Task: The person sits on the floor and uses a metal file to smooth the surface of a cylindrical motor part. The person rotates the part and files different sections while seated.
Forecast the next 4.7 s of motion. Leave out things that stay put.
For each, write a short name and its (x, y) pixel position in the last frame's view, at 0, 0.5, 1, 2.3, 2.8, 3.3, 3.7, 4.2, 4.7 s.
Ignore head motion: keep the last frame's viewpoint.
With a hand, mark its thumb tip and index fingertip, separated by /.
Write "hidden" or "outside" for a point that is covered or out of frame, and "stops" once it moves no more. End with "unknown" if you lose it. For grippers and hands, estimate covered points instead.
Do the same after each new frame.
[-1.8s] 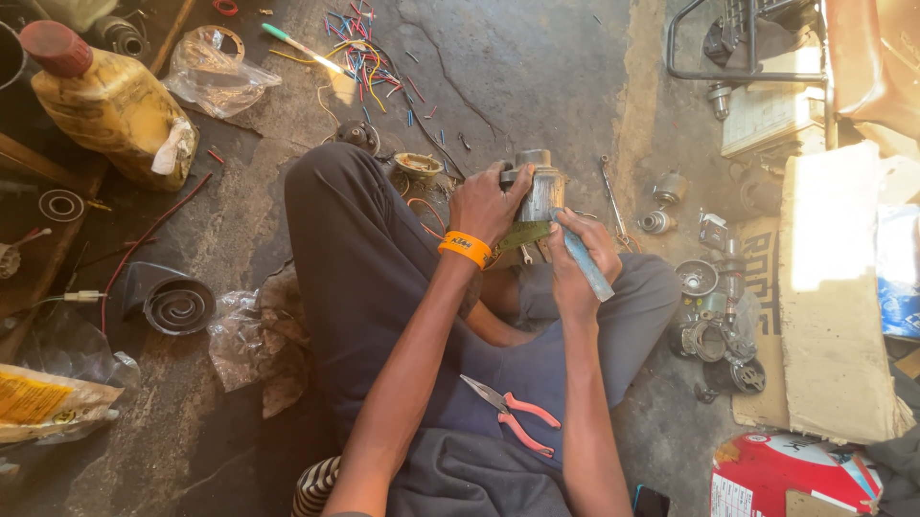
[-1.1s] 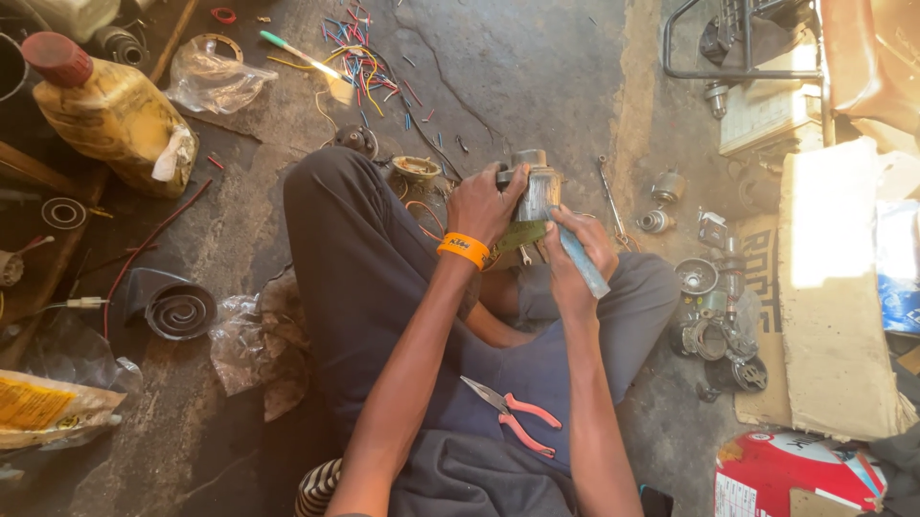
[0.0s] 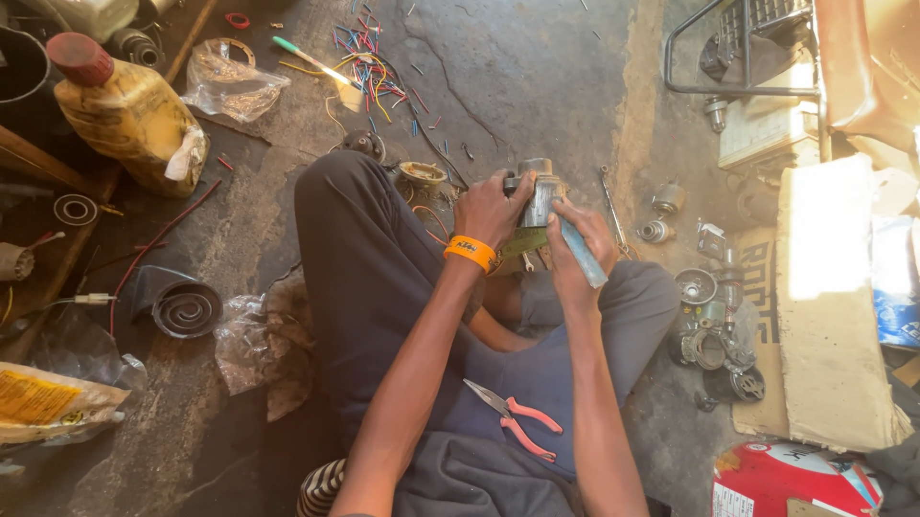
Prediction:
flat metal file: (578, 250) (582, 272) (581, 269) (587, 260) (586, 278) (585, 270) (585, 267) (581, 254) (585, 251)
right hand: (551, 226)/(557, 210) (556, 234)/(562, 217) (557, 235)/(563, 218) (559, 232)/(566, 217) (561, 240)/(567, 227) (560, 237)/(565, 222) (557, 230)/(565, 216) (556, 225)/(562, 212) (561, 223)/(568, 209)

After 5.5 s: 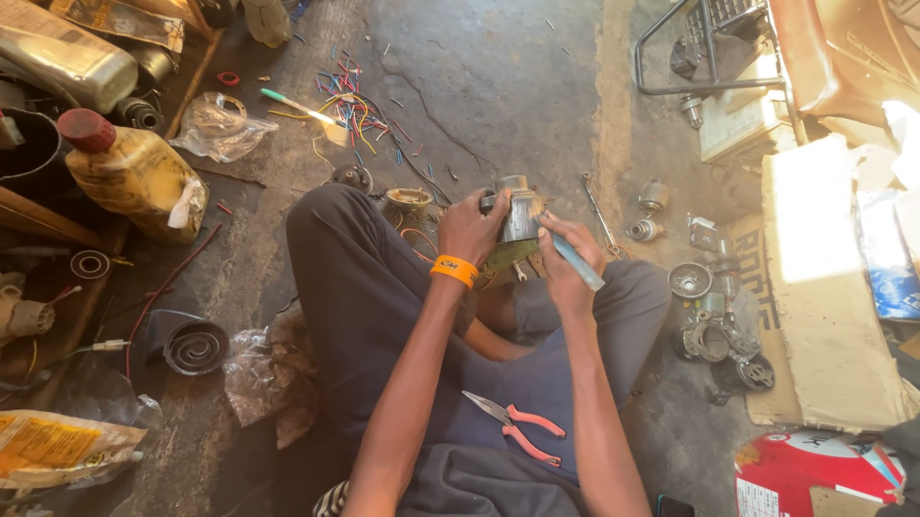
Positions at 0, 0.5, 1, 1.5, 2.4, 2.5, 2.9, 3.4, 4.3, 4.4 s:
flat metal file: (571, 256) (569, 265) (573, 266) (578, 271) (584, 272) (582, 269) (571, 276) (566, 278) (564, 269) (565, 276)

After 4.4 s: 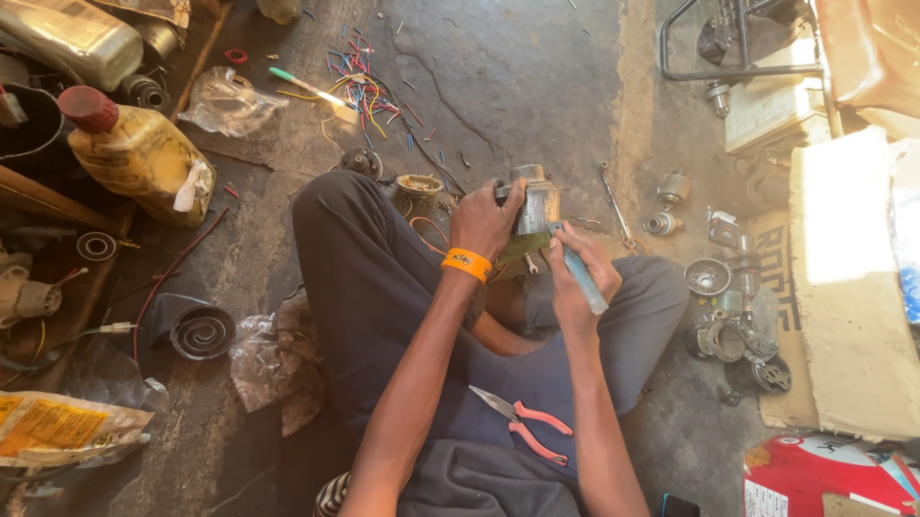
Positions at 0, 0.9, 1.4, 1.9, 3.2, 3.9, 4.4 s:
flat metal file: (579, 273) (584, 266) (585, 264) (583, 272) (595, 268) (568, 325) (563, 323)
left hand: (520, 183)/(496, 188) (522, 185)/(500, 189) (522, 188)/(495, 191) (520, 184)/(498, 193) (521, 185)/(498, 190) (517, 187)/(494, 174) (526, 224)/(488, 206)
right hand: (554, 236)/(560, 223) (559, 239)/(565, 226) (557, 238)/(562, 226) (555, 236)/(560, 227) (568, 241)/(571, 232) (543, 304)/(542, 295) (538, 307)/(539, 297)

